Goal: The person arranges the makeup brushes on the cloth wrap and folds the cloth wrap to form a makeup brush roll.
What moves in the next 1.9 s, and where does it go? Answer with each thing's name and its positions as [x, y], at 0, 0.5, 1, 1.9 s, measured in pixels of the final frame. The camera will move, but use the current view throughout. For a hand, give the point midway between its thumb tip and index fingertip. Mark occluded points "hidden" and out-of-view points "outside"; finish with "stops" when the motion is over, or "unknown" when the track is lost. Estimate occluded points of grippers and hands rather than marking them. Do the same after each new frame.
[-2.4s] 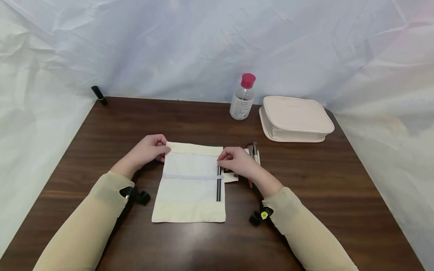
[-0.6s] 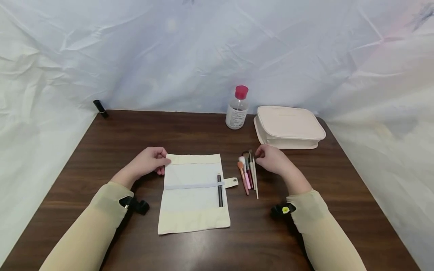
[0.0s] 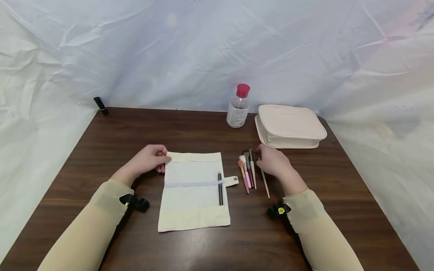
thin white makeup brush: [264, 179] [269, 179] [260, 171] [238, 167]
right hand: [260, 156] [262, 159] [258, 150] [240, 146]

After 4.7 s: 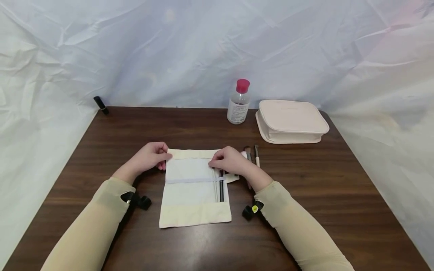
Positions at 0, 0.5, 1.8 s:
right hand: [211, 166] [211, 169] [258, 149]

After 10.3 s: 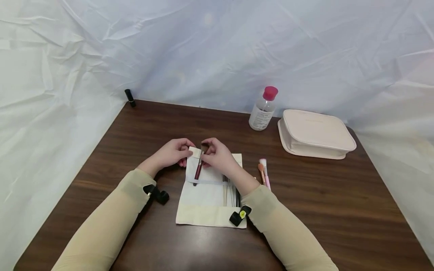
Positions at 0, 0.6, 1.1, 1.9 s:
dark red powder brush: [199, 166] [194, 183] [194, 188] [194, 189]
right hand: [201, 149] [195, 165] [197, 169] [216, 152]

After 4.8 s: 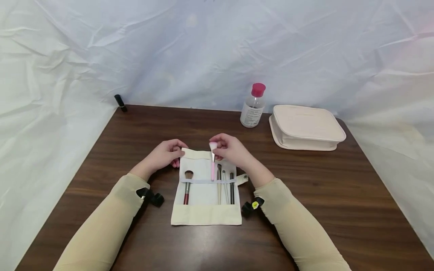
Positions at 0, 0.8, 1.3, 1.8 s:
pink makeup brush with white bristles: hidden [211, 176] [211, 186] [211, 185]

